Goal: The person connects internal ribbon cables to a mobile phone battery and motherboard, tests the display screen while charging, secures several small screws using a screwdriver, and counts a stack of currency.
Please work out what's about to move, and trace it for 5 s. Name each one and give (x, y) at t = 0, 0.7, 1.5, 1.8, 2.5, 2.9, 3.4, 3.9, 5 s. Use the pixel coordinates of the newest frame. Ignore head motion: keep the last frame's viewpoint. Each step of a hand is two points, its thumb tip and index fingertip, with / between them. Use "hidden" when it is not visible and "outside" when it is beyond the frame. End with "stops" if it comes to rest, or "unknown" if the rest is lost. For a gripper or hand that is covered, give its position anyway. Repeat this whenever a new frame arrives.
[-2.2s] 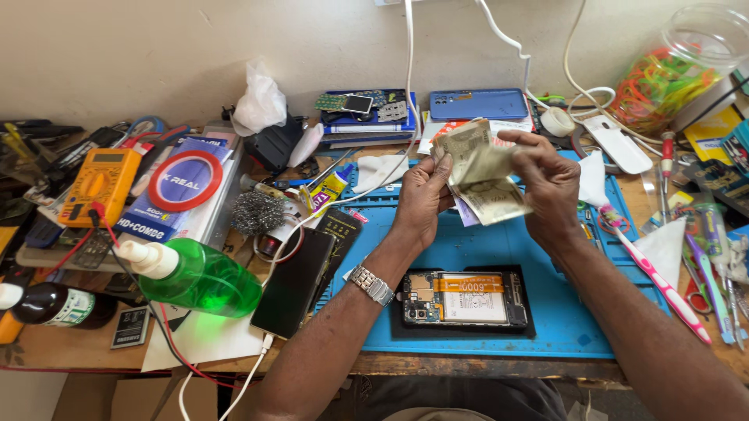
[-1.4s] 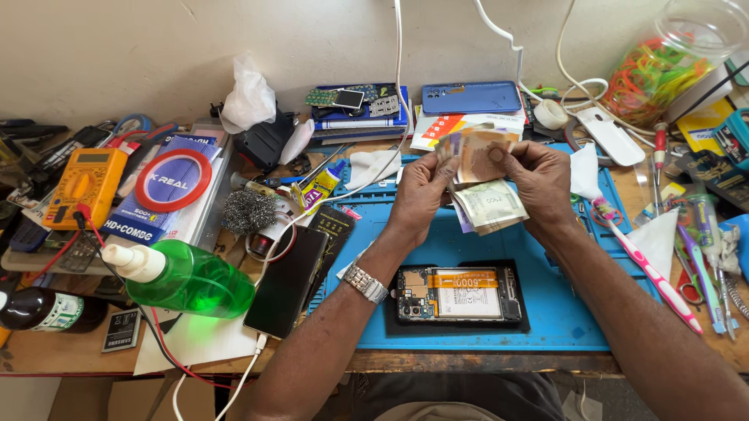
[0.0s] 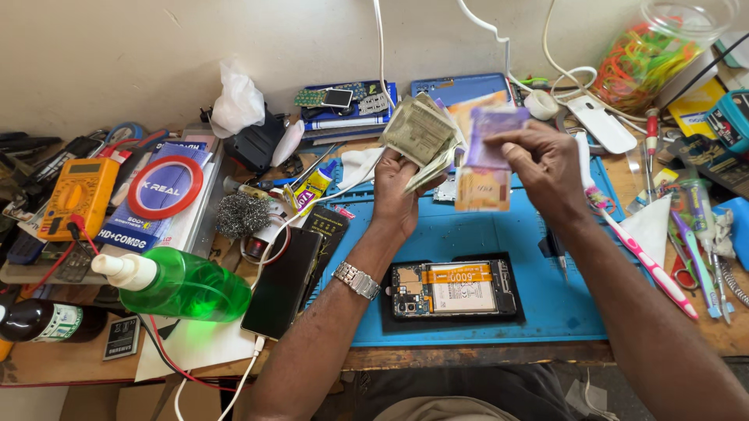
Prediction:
stack of grey-green banknotes: (423, 138) (435, 154) (441, 171) (442, 171) (468, 153) (458, 165) (460, 171) (446, 170) (448, 168)
bunch of purple and orange banknotes: (488, 152) (491, 174) (523, 184) (474, 187) (489, 177) (455, 205) (457, 206) (515, 154) (492, 208)
teal banknote: hidden hidden hidden (416, 169) (428, 148) (444, 144) (439, 139) hidden hidden
left hand: (422, 153)/(425, 139) (425, 157)/(420, 140) (433, 169)/(422, 151) (440, 168)/(436, 156) (416, 153)/(423, 139) (446, 167)/(452, 158) (444, 170)/(446, 158) (438, 163)/(444, 165) (437, 161)/(444, 160)
right hand: (507, 147)/(491, 141) (478, 166)/(483, 172) (521, 170)/(510, 156) (490, 165)/(485, 161) (515, 146)/(510, 139) (493, 178)/(474, 171) (483, 179)/(479, 166) (528, 129)/(528, 122) (490, 152)/(485, 149)

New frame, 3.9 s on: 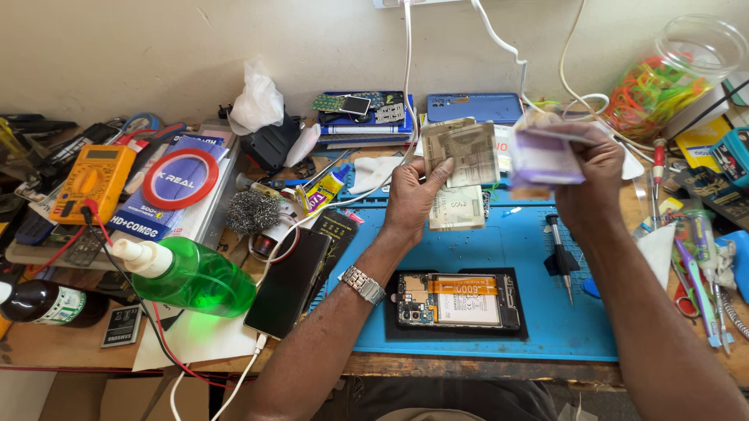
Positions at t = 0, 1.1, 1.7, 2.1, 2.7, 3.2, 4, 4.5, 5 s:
stack of grey-green banknotes: (459, 172) (463, 167) (477, 170) (501, 161) (579, 117) (495, 178) stops
bunch of purple and orange banknotes: (545, 156) (526, 204) (526, 204) (526, 204) (526, 204) (526, 204) (542, 173) (562, 164) (493, 160)
teal banknote: hidden hidden hidden hidden (453, 150) (468, 153) (447, 137) (446, 160) hidden
left hand: (453, 164)/(457, 166) (451, 162)/(457, 162) (458, 165)/(466, 163) (444, 155)/(459, 158) (439, 157)/(438, 141) (448, 150)/(439, 173) (443, 148)/(443, 149) (441, 159)/(435, 132) (465, 164)/(467, 168)
right hand: (544, 136)/(545, 129) (507, 156)/(501, 153) (491, 162)/(489, 147) (513, 153)/(513, 139) (585, 122)/(595, 106) (507, 155)/(496, 143) (525, 186)/(542, 144) (553, 154)/(553, 154) (539, 146)/(542, 122)

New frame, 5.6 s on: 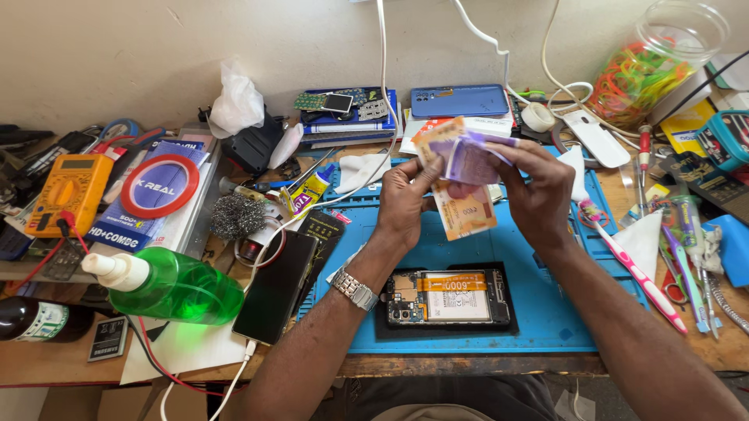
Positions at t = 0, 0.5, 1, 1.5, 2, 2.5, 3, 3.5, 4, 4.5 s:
stack of grey-green banknotes: (486, 180) (486, 180) (486, 180) (486, 180) (486, 180) (486, 180) (486, 180) (508, 185) stops
bunch of purple and orange banknotes: (462, 173) (465, 175) (463, 161) (476, 168) (484, 189) (458, 206) (617, 105) outside outside hidden
teal banknote: hidden hidden hidden (496, 141) (475, 156) (468, 160) (636, 107) outside outside outside
left hand: (437, 161)/(446, 161) (438, 152)/(430, 170) (436, 154)/(446, 148) (441, 157)/(455, 157) (450, 163)/(460, 167) (442, 159)/(446, 164) (444, 153)/(448, 146) (494, 216)/(504, 155) (476, 170)/(502, 148) (449, 163)/(447, 131)
right hand: (490, 161)/(486, 145) (488, 163)/(499, 129) (497, 160)/(487, 142) (509, 149)/(506, 141) (491, 162)/(500, 142) (478, 165)/(479, 164) (601, 117)/(609, 104) outside outside outside

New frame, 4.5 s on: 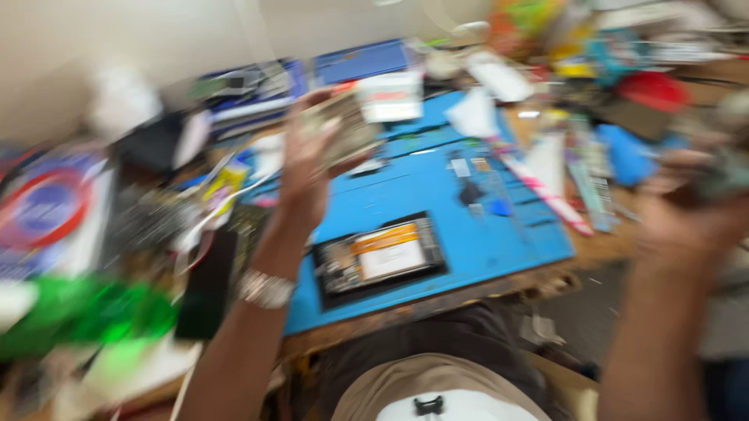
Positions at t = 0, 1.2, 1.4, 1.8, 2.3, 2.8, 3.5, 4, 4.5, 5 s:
stack of grey-green banknotes: (343, 129) (338, 145) (317, 150) (312, 153) (319, 155) (337, 149) (339, 182) (345, 154) (357, 170) (354, 173)
left hand: (334, 124)/(325, 90) (328, 142)/(347, 114) (307, 141)/(338, 112) (311, 140)/(346, 111) (326, 144)/(352, 115) (325, 147)/(353, 126) (363, 162)/(350, 134) (343, 146)/(363, 141) (364, 158)/(381, 154) (352, 151)/(375, 141)

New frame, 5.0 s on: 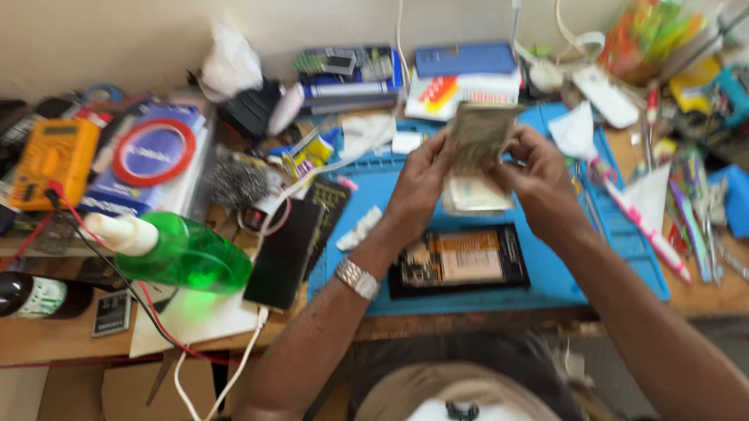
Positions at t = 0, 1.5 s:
left hand: (448, 135)/(469, 129) (412, 280)/(396, 251)
right hand: (495, 152)/(489, 135) (566, 408)/(568, 397)

